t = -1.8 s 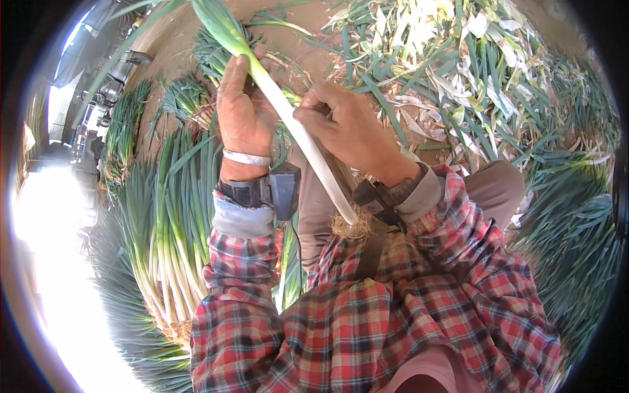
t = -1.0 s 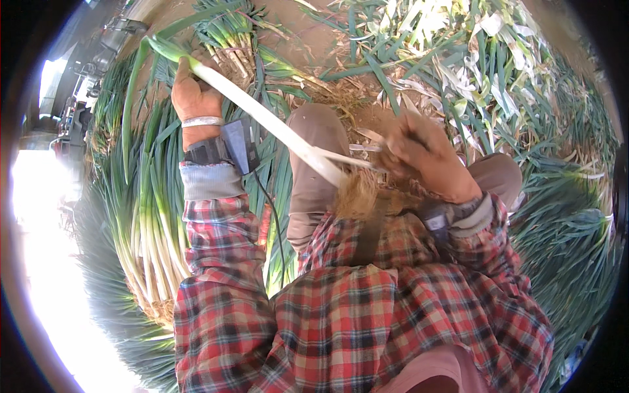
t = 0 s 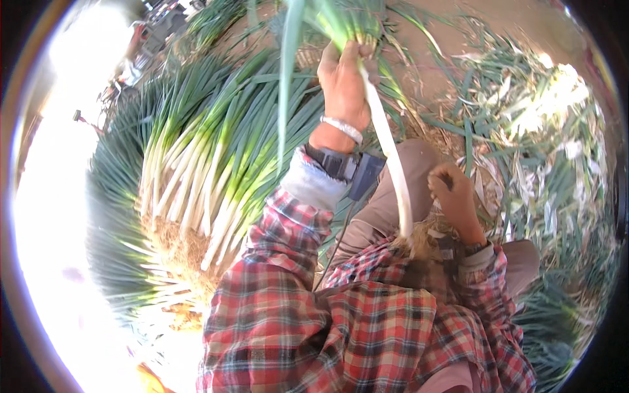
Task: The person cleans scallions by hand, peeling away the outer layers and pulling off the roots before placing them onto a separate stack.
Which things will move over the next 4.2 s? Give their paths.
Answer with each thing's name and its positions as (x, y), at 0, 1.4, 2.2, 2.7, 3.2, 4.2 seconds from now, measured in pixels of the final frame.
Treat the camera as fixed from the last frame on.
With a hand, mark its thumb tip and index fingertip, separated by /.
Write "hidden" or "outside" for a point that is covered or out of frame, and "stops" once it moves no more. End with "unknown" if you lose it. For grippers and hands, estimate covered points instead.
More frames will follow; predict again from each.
thick scallion with broad green leaves: (395, 93) (396, 95) (468, 102) (447, 130) (493, 137) (516, 147)
left hand: (352, 46)/(355, 40) (394, 117)/(390, 124) (462, 113)/(457, 123) (430, 117)/(427, 126) (491, 117)/(494, 116) (525, 150)/(522, 146)
right hand: (426, 176)/(427, 174) (400, 135)/(402, 137) (473, 181)/(477, 168) (468, 186)/(466, 182) (479, 206)/(486, 190) (530, 163)/(533, 153)

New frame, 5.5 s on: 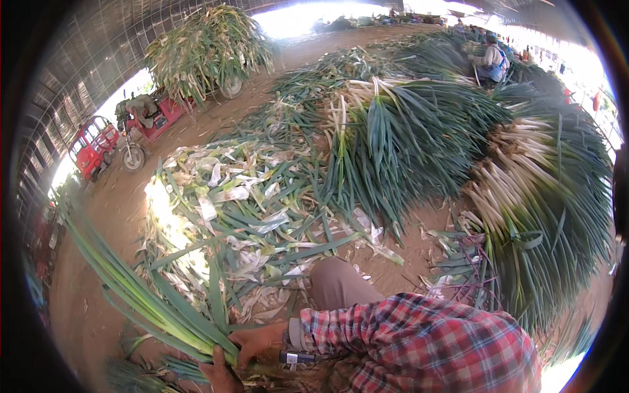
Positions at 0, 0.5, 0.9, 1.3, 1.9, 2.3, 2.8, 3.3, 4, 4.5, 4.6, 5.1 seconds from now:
thick scallion with broad green leaves: (208, 349) (205, 354) (206, 354) (204, 355) (203, 376) (205, 369) (204, 362) (202, 350) (202, 366) (210, 366) (210, 364) (215, 356)
left hand: (208, 346)/(200, 338) (203, 357)/(201, 359) (204, 361)/(197, 354) (206, 346)/(202, 344) (189, 368)/(189, 369) (190, 367)/(190, 366) (201, 362)/(186, 353) (205, 350)/(194, 345) (180, 364)/(187, 351) (192, 362)/(193, 349) (191, 360)/(193, 346) (192, 351)/(198, 338)
right hand: (239, 364)/(220, 360) (234, 370)/(219, 357) (232, 363)/(219, 350) (234, 362)/(223, 355) (237, 370)/(222, 355) (240, 380)/(234, 370) (241, 367)/(227, 358) (203, 350)/(195, 339) (253, 377)/(239, 364) (247, 377)/(241, 362) (237, 374)/(231, 360) (249, 358)/(247, 350)

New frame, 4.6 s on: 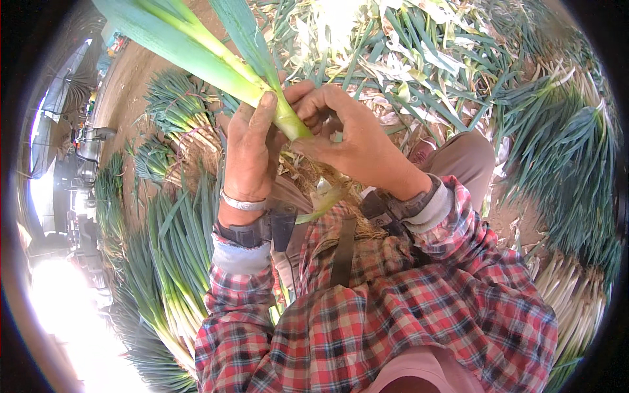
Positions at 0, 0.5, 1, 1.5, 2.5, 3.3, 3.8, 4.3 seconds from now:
thick scallion with broad green leaves: (277, 110) (294, 106) (277, 122) (154, 147) (174, 139) (150, 129) (150, 173) (165, 221)
left hand: (259, 87)/(277, 77) (273, 79)/(293, 75) (241, 92)/(258, 90) (101, 133)/(111, 128) (106, 131)/(122, 109) (104, 135)/(117, 121) (129, 179)/(124, 161) (149, 225)/(147, 205)
right hand: (294, 147)/(306, 125) (329, 142)/(339, 132) (359, 186)/(367, 176) (431, 169)/(432, 161) (334, 162)/(341, 160) (283, 151)/(272, 115) (299, 223)/(286, 216) (199, 222)/(190, 209)

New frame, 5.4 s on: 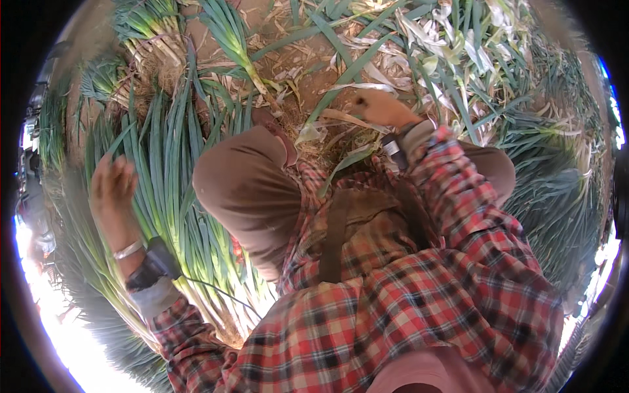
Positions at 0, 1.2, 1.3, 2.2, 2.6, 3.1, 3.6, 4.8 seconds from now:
scallion with brown-skinned stalk: (246, 63) (267, 6) outside outside (371, 1) (345, 3) (319, 6) hidden
left hand: (106, 171)/(104, 155) (252, 4)/(263, 12) outside (395, 24)/(393, 20) (394, 34)/(374, 19) (369, 30)/(344, 11) (363, 30)/(336, 5) outside
right hand: (349, 107)/(347, 102) (346, 145)/(353, 135) (372, 137)/(374, 123) (395, 74)/(405, 56) (394, 75)/(401, 40) (367, 105)/(361, 47) (363, 127)/(358, 89) (437, 159)/(434, 133)

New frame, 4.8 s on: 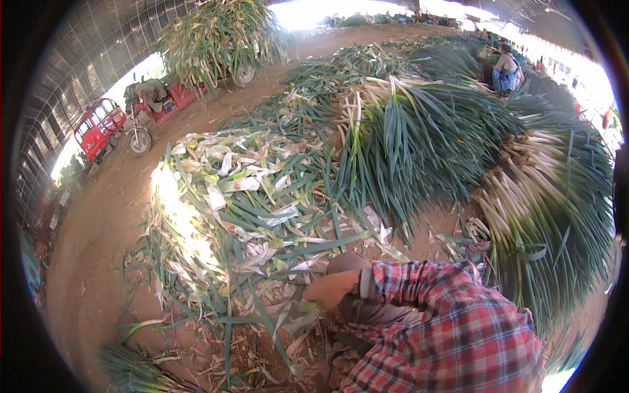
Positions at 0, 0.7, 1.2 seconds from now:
scallion with brown-skinned stalk: hidden (197, 359) (186, 342)
left hand: (140, 381)/(137, 378) (184, 356)/(189, 341) (192, 340)/(194, 333)
right hand: (317, 312)/(302, 305) (213, 370)/(199, 357) (211, 355)/(197, 335)

